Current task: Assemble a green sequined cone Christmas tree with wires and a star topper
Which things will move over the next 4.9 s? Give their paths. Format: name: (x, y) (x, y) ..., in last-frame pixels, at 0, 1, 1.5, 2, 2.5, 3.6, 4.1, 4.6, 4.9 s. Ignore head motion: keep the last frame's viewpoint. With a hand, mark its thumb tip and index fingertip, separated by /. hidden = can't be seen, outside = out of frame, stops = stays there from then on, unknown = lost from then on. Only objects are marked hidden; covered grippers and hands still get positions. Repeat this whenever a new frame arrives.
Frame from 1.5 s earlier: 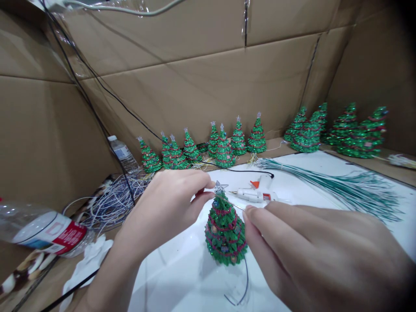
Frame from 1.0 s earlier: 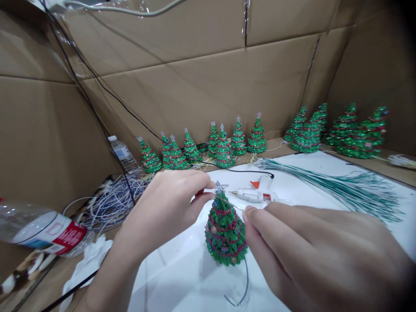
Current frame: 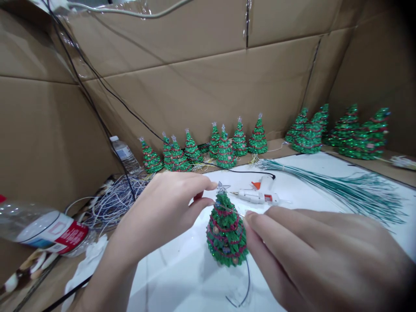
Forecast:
wooden-handled awl: (245, 218) (258, 181) (252, 180) (248, 176) (250, 175) (247, 178) (244, 177) (246, 181) (246, 181)
left hand: (211, 199)/(211, 198) (200, 188)/(205, 190) (201, 184)/(203, 191) (198, 178)/(202, 185) (196, 176)/(201, 182) (197, 178)/(203, 181) (195, 174)/(204, 178) (199, 180)/(206, 184) (197, 181)/(207, 184)
right hand: (259, 225)/(256, 234) (250, 186)/(258, 199) (245, 185)/(257, 198) (242, 177)/(249, 189) (241, 183)/(248, 189) (238, 186)/(250, 197) (237, 175)/(253, 198) (239, 185)/(255, 198) (238, 178)/(255, 198)

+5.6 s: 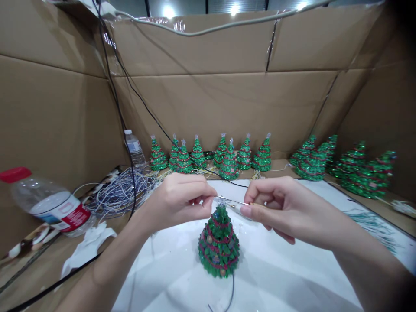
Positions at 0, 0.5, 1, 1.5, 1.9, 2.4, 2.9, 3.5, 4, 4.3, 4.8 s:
wooden-handled awl: (251, 205) (247, 202) (247, 203) (248, 201) (254, 199) (252, 199) (247, 197) (264, 189) (263, 185) (265, 183) (274, 176)
left hand: (208, 195)/(216, 202) (209, 194)/(216, 194) (208, 190)/(214, 196) (206, 190)/(213, 195) (208, 190)/(214, 195) (208, 189)/(213, 194) (204, 195)/(212, 200) (194, 174)/(195, 181) (185, 182)/(187, 186) (201, 180)/(198, 182) (224, 198)/(231, 203)
right hand: (240, 214)/(249, 217) (243, 202)/(259, 227) (243, 202)/(263, 228) (243, 205)/(253, 220) (248, 202)/(260, 212) (247, 200)/(256, 208) (256, 199)/(258, 211) (268, 197)/(276, 202) (264, 194)/(269, 201) (266, 189)/(270, 197) (273, 181)/(276, 186)

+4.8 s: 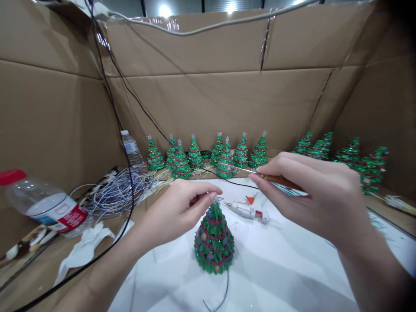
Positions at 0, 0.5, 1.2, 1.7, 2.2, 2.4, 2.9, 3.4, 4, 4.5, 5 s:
green sequined Christmas tree with star topper: (214, 239) (217, 240) (212, 244) (204, 232) (201, 230) stops
wooden-handled awl: (262, 174) (264, 175) (273, 172) (254, 200) (241, 204) (240, 200) (237, 199) (236, 199) (236, 199) (234, 202) (233, 197)
left hand: (214, 196)/(222, 201) (220, 205)/(215, 204) (204, 207)/(211, 206) (200, 191)/(205, 191) (204, 189)/(199, 199) (203, 187)/(198, 198) (203, 188)/(202, 198) (203, 187)/(201, 199) (202, 189)/(201, 199) (202, 190)/(200, 200) (201, 191)/(195, 203)
right hand: (260, 179)/(264, 184) (262, 178)/(266, 182) (268, 175)/(273, 179) (254, 200)/(257, 207) (240, 203)/(248, 209) (239, 201)/(247, 207) (236, 198)/(241, 204) (236, 199)/(242, 205) (236, 200)/(243, 205) (233, 203)/(240, 211) (226, 200)/(237, 202)

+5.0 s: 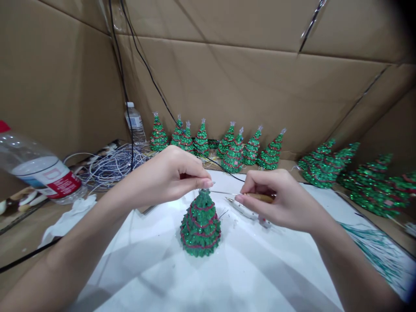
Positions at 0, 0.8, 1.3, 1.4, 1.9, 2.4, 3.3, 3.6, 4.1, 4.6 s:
wooden-handled awl: (247, 196) (230, 199) (226, 193) (230, 193) (239, 191) (237, 191) (233, 191) (237, 190) (237, 192) (232, 192)
right hand: (237, 198)/(251, 202) (230, 195)/(237, 204) (223, 199)/(232, 197) (226, 196)/(235, 199) (233, 196)/(240, 199) (232, 195)/(239, 199) (230, 185)/(238, 203) (228, 198)/(238, 193) (229, 197)/(237, 198) (230, 192)/(237, 204)

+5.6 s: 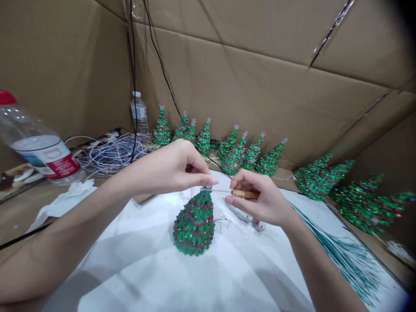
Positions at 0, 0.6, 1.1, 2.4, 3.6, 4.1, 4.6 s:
green sequined Christmas tree with star topper: (196, 223) (196, 223) (196, 223) (191, 225) (186, 225) stops
wooden-handled awl: (236, 192) (237, 190) (235, 191) (244, 200) (245, 180) stops
right hand: (227, 198)/(234, 195) (234, 190)/(245, 201) (234, 189)/(242, 204) (243, 204)/(247, 200) (254, 178)/(245, 176) (250, 173)/(242, 173) (241, 170)/(250, 185)

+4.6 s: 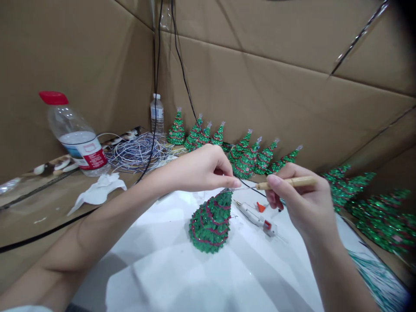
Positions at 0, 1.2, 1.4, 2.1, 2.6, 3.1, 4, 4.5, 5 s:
green sequined Christmas tree with star topper: (213, 221) (213, 221) (212, 221) (212, 221) (212, 220) (217, 218) (228, 218) stops
wooden-handled awl: (268, 185) (267, 191) (266, 192) (263, 197) (257, 207) (271, 212) (238, 211) stops
left hand: (243, 186)/(226, 192) (242, 186)/(228, 193) (242, 186)/(228, 192) (242, 186)/(228, 192) (243, 187)/(228, 193) (240, 183)/(230, 189) (238, 185)/(226, 191) (243, 184)/(224, 191) (234, 189)/(235, 193)
right hand: (267, 175)/(274, 190) (264, 186)/(269, 198) (269, 190)/(262, 188) (260, 205)/(258, 199) (258, 214)/(254, 212) (270, 212)/(273, 219) (233, 197)/(234, 213) (234, 196)/(238, 214) (234, 200)/(236, 216)

